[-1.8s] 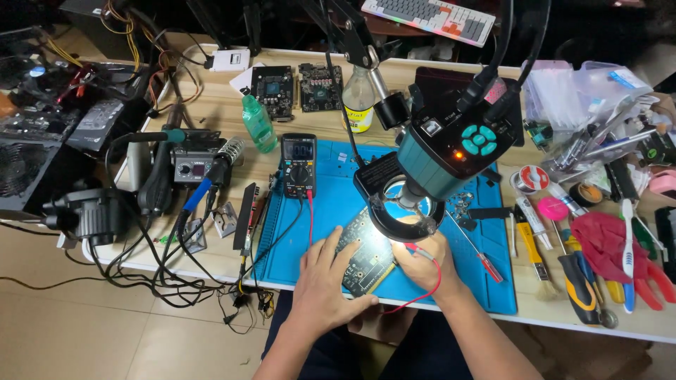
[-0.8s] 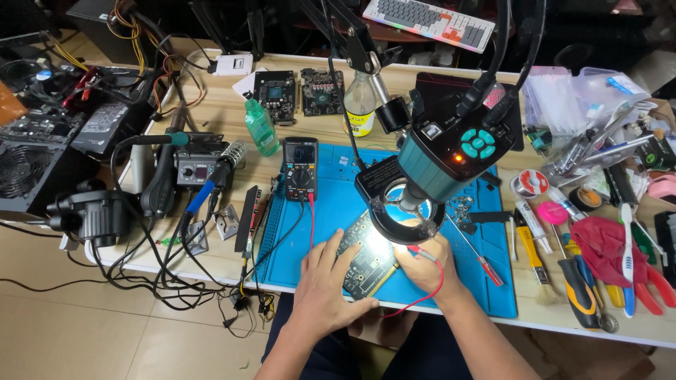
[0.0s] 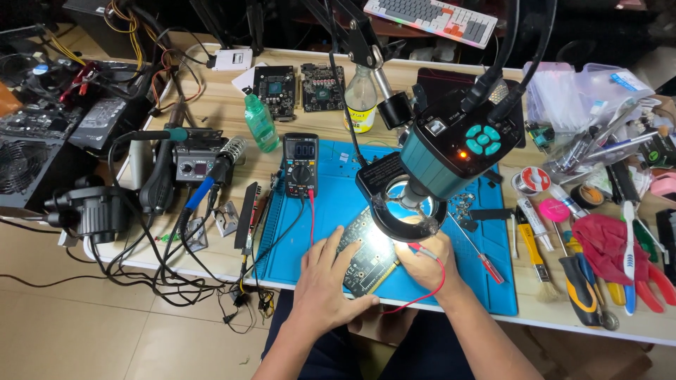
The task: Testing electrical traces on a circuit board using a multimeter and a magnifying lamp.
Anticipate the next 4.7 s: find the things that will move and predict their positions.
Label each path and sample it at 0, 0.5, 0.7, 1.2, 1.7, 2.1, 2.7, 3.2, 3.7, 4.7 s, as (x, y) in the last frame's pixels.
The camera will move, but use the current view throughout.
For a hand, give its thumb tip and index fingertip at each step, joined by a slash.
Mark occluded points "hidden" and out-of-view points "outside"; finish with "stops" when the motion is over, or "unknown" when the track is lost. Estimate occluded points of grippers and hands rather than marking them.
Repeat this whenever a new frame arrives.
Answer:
right hand: (396, 234)/(392, 235) (397, 235)/(392, 234) (398, 234)/(394, 235) (400, 234)/(402, 249) (400, 233)/(399, 245) (398, 235)/(396, 242) (399, 234)/(397, 242) (398, 233)/(396, 243) (401, 233)/(402, 249) (405, 237)/(410, 253)

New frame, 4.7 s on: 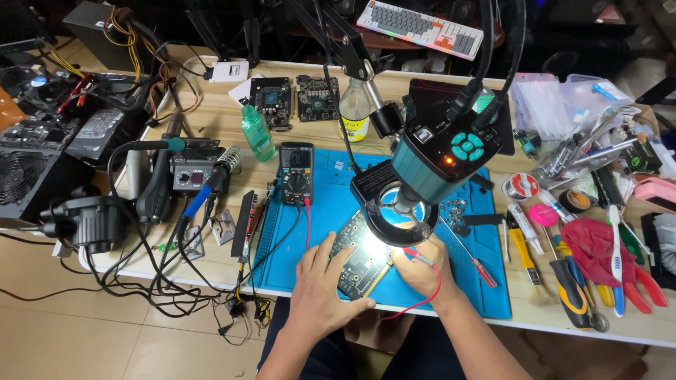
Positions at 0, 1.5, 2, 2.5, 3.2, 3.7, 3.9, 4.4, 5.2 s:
right hand: (400, 243)/(404, 258) (397, 241)/(402, 257) (400, 240)/(400, 254) (393, 240)/(395, 251) stops

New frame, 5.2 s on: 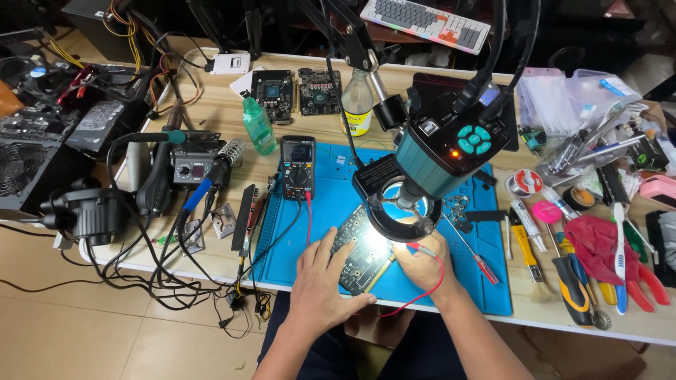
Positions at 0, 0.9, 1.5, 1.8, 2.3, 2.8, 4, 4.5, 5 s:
right hand: (394, 237)/(395, 244) (400, 239)/(398, 242) (402, 239)/(406, 254) (399, 238)/(403, 253) (401, 237)/(403, 252) (398, 237)/(394, 242) stops

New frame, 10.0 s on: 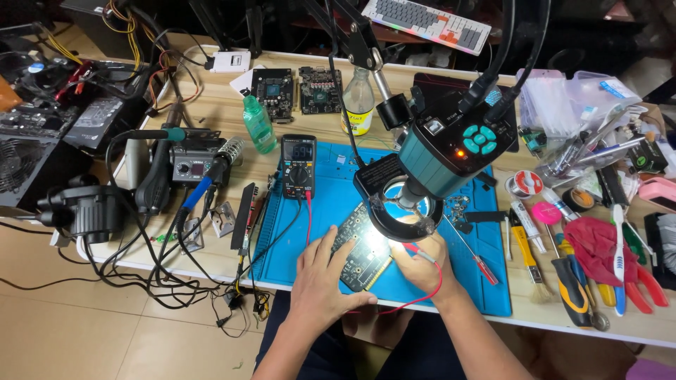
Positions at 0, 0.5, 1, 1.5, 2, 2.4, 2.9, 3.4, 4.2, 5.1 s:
right hand: (390, 233)/(387, 233) (397, 235)/(395, 242) (396, 235)/(397, 246) (396, 233)/(397, 249) (399, 234)/(399, 250) (396, 233)/(394, 246) (397, 234)/(397, 248) (398, 234)/(401, 253) (396, 233)/(398, 250) (392, 235)/(392, 243)

